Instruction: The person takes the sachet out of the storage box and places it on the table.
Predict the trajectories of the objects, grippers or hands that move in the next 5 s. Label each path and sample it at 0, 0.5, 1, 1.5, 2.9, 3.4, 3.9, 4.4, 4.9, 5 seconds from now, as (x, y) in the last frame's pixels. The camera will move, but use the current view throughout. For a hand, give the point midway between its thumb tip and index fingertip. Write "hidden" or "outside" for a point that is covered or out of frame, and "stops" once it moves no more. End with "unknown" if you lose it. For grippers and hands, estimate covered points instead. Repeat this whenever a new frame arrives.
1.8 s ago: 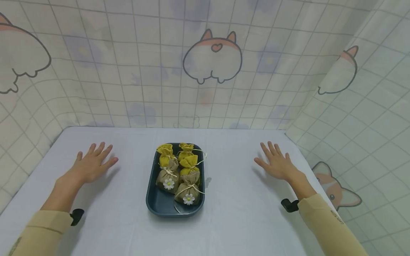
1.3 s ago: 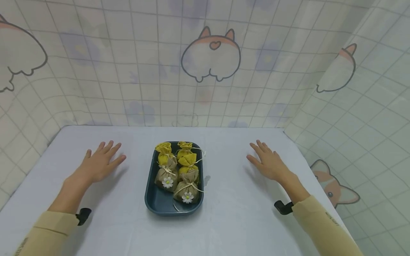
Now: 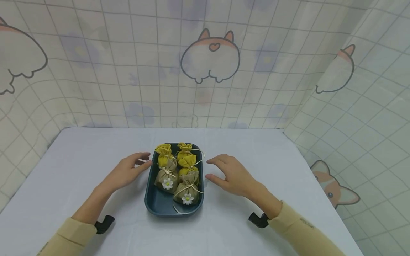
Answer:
brown burlap sachet with daisy: (186, 192) (186, 192) (185, 195) (185, 198) (199, 173) (217, 159) (230, 152) (238, 150) stops
right hand: (206, 168) (195, 177) (188, 183) (186, 190) (204, 162) (222, 150) (233, 144) (241, 143) (243, 145) (243, 146)

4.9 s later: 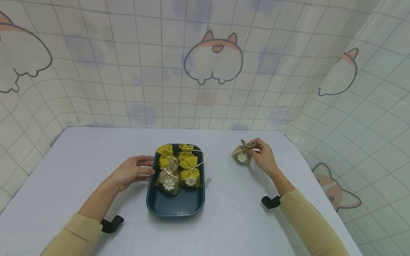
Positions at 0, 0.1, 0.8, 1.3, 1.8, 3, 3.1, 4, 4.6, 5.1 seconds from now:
right hand: (244, 147) (245, 147) (246, 144) (240, 143) (218, 153) (194, 165) (193, 166) (183, 171) (184, 171) (191, 162)

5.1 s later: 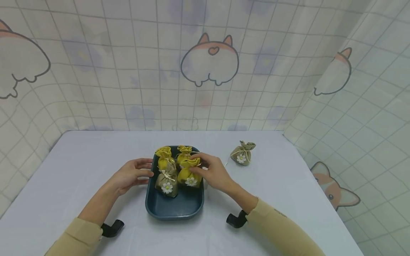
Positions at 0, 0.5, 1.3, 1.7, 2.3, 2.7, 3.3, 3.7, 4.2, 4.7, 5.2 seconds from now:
yellow sachet with daisy: (190, 176) (200, 166) (224, 164) (232, 165) (238, 165) (238, 165) (239, 161) stops
right hand: (189, 163) (199, 153) (223, 152) (231, 153) (238, 153) (240, 152) (238, 145) (230, 142) (209, 149) (196, 151) (190, 152)

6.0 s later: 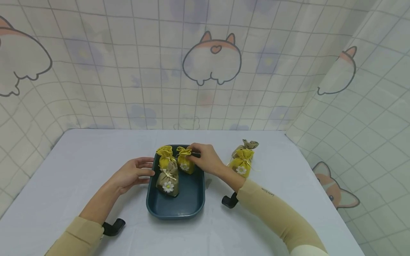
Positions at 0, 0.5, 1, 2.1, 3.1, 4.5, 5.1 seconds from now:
yellow sachet with daisy: (186, 162) (188, 161) (191, 157) (218, 162) (238, 176) (238, 173) (238, 172)
right hand: (186, 153) (190, 150) (195, 147) (222, 153) (241, 165) (239, 157) (220, 153)

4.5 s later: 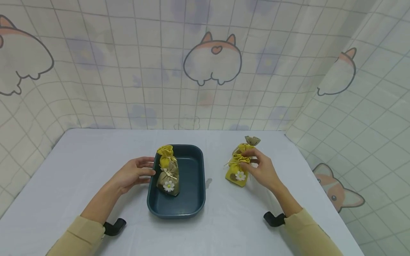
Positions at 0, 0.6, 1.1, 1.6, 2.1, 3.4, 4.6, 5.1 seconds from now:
brown burlap sachet with daisy: (168, 181) (168, 181) (168, 181) (168, 181) (167, 181) (180, 172) (217, 149) (222, 152)
right hand: (239, 157) (220, 153) (191, 163) (179, 167) (170, 172) (182, 162) (221, 140) (226, 143)

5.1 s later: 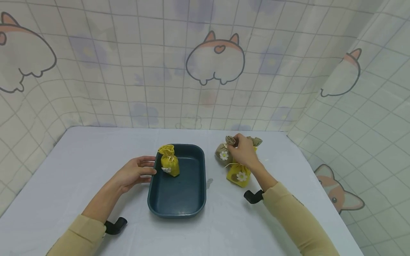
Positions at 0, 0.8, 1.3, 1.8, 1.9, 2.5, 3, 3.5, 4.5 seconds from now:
yellow sachet with daisy: (170, 164) (170, 164) (170, 164) (170, 164) (170, 164) (169, 162) (169, 164) (172, 164) (191, 158)
right hand: (228, 143) (227, 140) (214, 138) (194, 146) (190, 149) (172, 156) (171, 156) (174, 155) (195, 147)

